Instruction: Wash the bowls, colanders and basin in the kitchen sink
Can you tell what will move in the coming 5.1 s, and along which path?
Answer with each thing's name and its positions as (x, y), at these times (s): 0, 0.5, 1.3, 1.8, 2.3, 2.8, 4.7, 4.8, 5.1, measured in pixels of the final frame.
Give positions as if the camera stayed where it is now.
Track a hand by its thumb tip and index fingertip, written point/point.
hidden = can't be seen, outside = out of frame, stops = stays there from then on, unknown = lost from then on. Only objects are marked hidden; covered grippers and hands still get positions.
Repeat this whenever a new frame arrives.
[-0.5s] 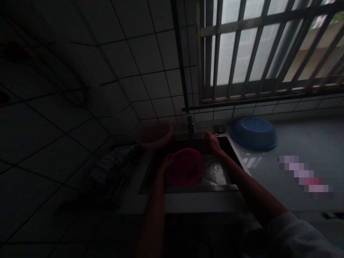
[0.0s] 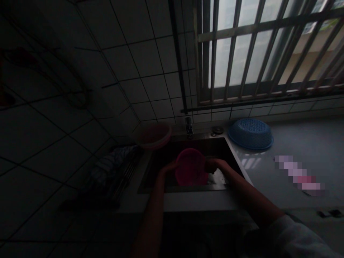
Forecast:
bright pink plastic colander: (191, 168) (200, 162) (204, 163) (202, 165) (207, 160) (207, 162) hidden hidden hidden
grey-green dishcloth: hidden hidden hidden (209, 152) (197, 148) (194, 153) (192, 158) (192, 156) (189, 165)
left hand: (183, 165)/(184, 158) (190, 152)/(191, 154) (191, 150)/(193, 151) unknown

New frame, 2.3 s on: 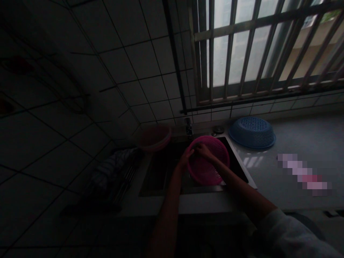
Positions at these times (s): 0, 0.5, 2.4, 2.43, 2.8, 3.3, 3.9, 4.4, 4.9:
grey-green dishcloth: (197, 148) (194, 154) (192, 158) (193, 156) (190, 166) (191, 163) (196, 149) (202, 144) (196, 148)
right hand: (192, 146)/(192, 143) (193, 155)/(192, 154) (191, 161)/(190, 159) (191, 158)/(190, 156) (190, 169)/(189, 167) (191, 166)/(190, 162) (196, 154)/(195, 151) (197, 150)/(196, 147) (193, 153)/(192, 150)

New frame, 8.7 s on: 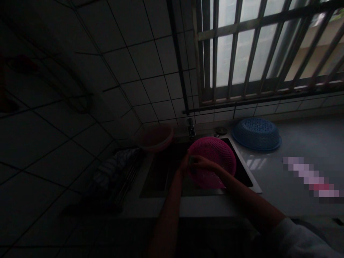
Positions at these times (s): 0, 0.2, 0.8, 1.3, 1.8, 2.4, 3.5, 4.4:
grey-green dishcloth: (191, 161) (197, 154) (203, 145) (201, 145) (197, 150) (190, 168) (197, 149) (196, 154)
right hand: (192, 164)/(191, 163) (195, 158)/(194, 155) (200, 149)/(200, 145) (198, 151)/(197, 147) (196, 156)/(194, 153) (192, 172)/(190, 170) (197, 154)/(196, 148) (195, 158)/(193, 154)

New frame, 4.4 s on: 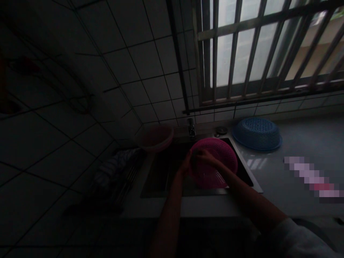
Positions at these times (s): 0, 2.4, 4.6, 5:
grey-green dishcloth: (196, 154) hidden (203, 147) (201, 149)

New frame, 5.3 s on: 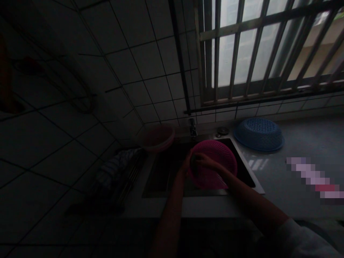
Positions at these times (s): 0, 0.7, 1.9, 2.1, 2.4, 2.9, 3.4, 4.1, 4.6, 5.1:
grey-green dishcloth: (195, 159) (196, 152) (192, 164) (201, 150) (193, 164) (195, 159) (198, 154) (197, 155) (192, 158) (192, 164)
right hand: (195, 163)/(192, 159) (196, 159)/(193, 154) (194, 171)/(190, 167) (198, 155)/(195, 151) (194, 168)/(191, 163) (196, 164)/(194, 160) (198, 159)/(196, 154) (197, 160)/(194, 157) (194, 162)/(191, 159) (194, 170)/(191, 167)

